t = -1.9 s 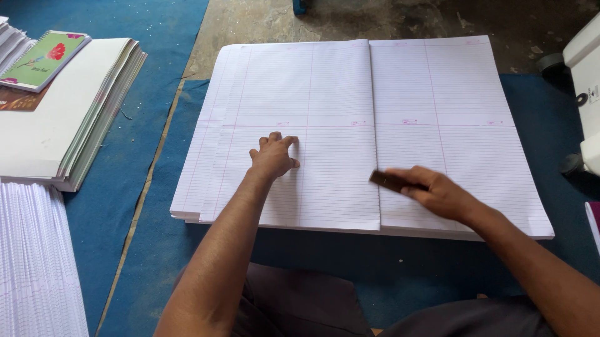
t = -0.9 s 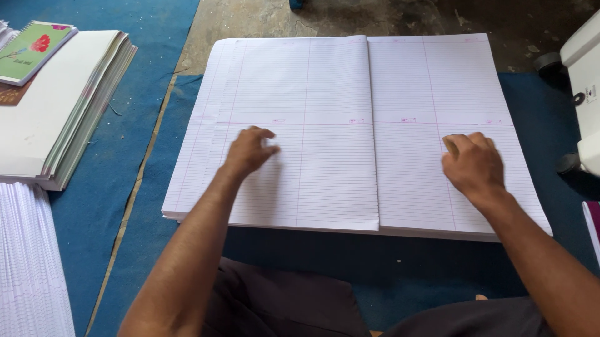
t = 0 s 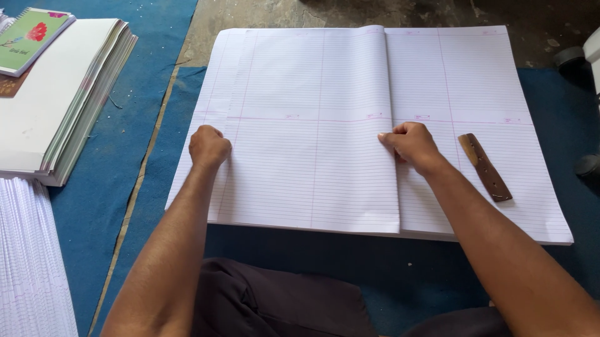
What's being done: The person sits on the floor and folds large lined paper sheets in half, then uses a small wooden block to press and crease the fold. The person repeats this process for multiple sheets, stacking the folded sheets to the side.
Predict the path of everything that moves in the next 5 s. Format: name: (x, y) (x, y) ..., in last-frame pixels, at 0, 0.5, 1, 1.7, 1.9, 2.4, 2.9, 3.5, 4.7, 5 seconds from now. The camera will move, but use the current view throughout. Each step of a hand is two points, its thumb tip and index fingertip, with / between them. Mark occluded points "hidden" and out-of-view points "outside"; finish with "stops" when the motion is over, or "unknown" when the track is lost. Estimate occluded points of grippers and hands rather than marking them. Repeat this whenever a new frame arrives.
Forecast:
folded lined paper sheets: (307, 126) (353, 126) (363, 125) (344, 125) (344, 124) (338, 123) (330, 122) stops
left hand: (223, 149)/(226, 148) (270, 146)/(268, 148) (282, 145)/(285, 145) (287, 146)/(286, 141) (287, 144)/(287, 139) (294, 138)/(289, 139) (296, 141)/(287, 139) (292, 139)/(288, 139) stops
right hand: (379, 136)/(388, 139) (429, 122)/(434, 124) (414, 111)/(425, 113) (374, 146)/(372, 129) (361, 146)/(380, 118) (346, 139)/(358, 115) (337, 145)/(343, 119) (332, 148)/(340, 121) stops

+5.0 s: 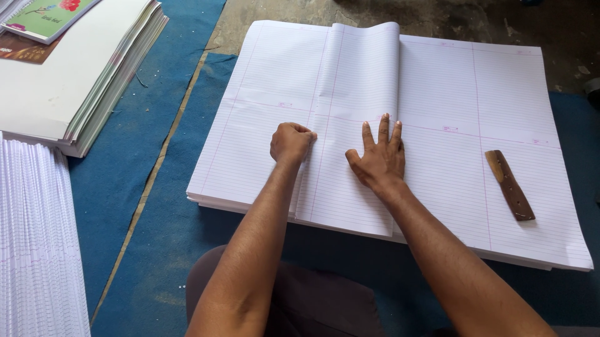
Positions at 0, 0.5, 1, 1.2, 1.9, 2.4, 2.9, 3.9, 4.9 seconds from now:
small brown wooden block: (509, 185) (509, 185) (509, 185) (509, 185) (507, 190) (453, 153) (379, 141) (385, 102) (386, 55)
left hand: (314, 135)/(310, 138) (314, 136)/(308, 130) (312, 135)/(318, 136) (311, 132)/(319, 137) (328, 140)/(329, 110) (346, 135)/(329, 114) (350, 135)/(328, 112) (347, 135)/(328, 112) (349, 138)/(335, 124)
right hand: (351, 153)/(368, 124) (351, 152)/(367, 122) (362, 142)/(375, 121) (395, 136)/(402, 119) (496, 188)/(510, 185) (452, 164)/(456, 161) (388, 153)/(379, 132) (393, 117)/(388, 98) (393, 72)/(393, 55)

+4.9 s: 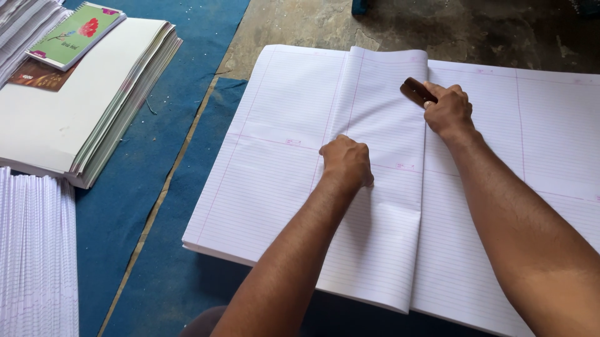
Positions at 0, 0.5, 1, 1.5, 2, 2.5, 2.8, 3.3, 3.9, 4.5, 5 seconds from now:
small brown wooden block: (419, 94) (424, 71) (428, 60) (426, 75) (421, 106) (416, 136) (414, 153) (415, 184) (412, 230) (408, 270) (408, 297)
left hand: (370, 184)/(354, 166) (372, 182)/(353, 164) (365, 181)/(349, 165) (358, 178)/(348, 173) (365, 184)/(363, 149) (367, 200)/(361, 157) (360, 214)/(362, 154) (364, 213)/(347, 175) (362, 210)/(346, 183) stops
right hand: (426, 106)/(426, 85) (430, 86)/(436, 66) (435, 71)/(443, 59) (431, 91)/(438, 69) (426, 118)/(431, 96) (420, 145)/(421, 122) (419, 160)/(418, 137) (420, 188)/(416, 164) (419, 231)/(411, 205) (421, 270)/(406, 241) (423, 295)/(404, 268)

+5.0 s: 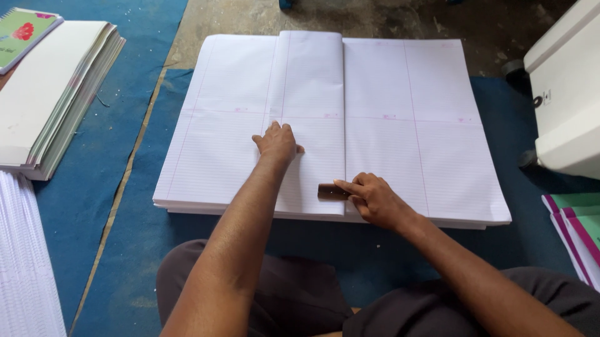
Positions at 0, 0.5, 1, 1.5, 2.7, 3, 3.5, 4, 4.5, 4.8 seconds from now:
small brown wooden block: (335, 192) (340, 209) (359, 189) (478, 147) (499, 173) (504, 180) stops
folded lined paper sheets: (307, 120) (307, 118) (308, 119) (308, 116) (306, 118) (307, 119) (305, 117) (335, 105) (338, 110) (324, 116)
left hand: (302, 147)/(287, 132) (302, 147)/(287, 124) (302, 147)/(286, 124) (302, 146)/(285, 122) (322, 150)/(307, 142) (353, 159)/(325, 128) (333, 141)/(322, 119) (338, 87)/(340, 81) (315, 106)/(318, 93) (295, 130)/(293, 123)
right hand: (351, 198)/(335, 182) (357, 214)/(337, 198) (371, 196)/(355, 180) (482, 159)/(482, 137) (492, 160)/(497, 149) (461, 149)/(468, 134) (389, 154)/(390, 142) (367, 149)/(360, 158) (362, 153)/(369, 155) (352, 163)/(354, 160)

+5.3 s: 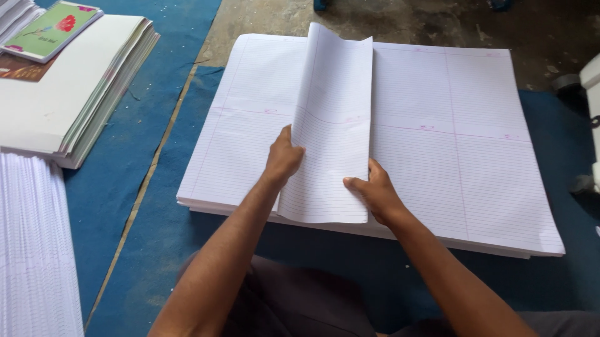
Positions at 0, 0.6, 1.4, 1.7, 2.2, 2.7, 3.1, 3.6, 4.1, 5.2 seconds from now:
folded lined paper sheets: (333, 126) (204, 109) (118, 157) (123, 169) (137, 176) stops
left hand: (301, 148)/(292, 128) (170, 138)/(156, 112) (91, 191)/(76, 171) (94, 199)/(78, 180) (101, 203)/(92, 191) (105, 205)/(96, 201) (98, 197)/(103, 211) (120, 167)/(120, 177) (209, 143)/(208, 143) (381, 157)/(376, 168)
right hand: (345, 179)/(353, 164) (225, 163)/(234, 148) (139, 211)/(152, 195) (142, 219)/(156, 204) (156, 240)/(167, 218) (154, 243)/(174, 203) (146, 241)/(146, 212) (151, 197)/(143, 175) (255, 160)/(251, 141) (492, 187)/(496, 176)

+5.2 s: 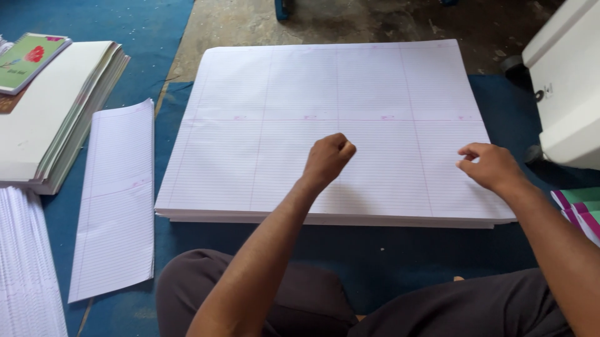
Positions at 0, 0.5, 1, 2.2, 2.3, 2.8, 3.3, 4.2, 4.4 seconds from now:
left hand: (349, 146)/(345, 157) (425, 156)/(420, 163) (460, 159)/(455, 165) (448, 152)/(442, 151) (449, 151)/(444, 148) (439, 127)/(430, 138) (420, 114)/(425, 128) (413, 108)/(424, 119) (415, 108)/(425, 117)
right hand: (460, 165)/(462, 154) (494, 185)/(504, 181) (490, 188)/(499, 188) (500, 200)/(506, 210) (504, 205)/(506, 215) (468, 188)/(482, 203) (455, 207)/(461, 209) (477, 212)/(492, 219) (478, 212)/(495, 220)

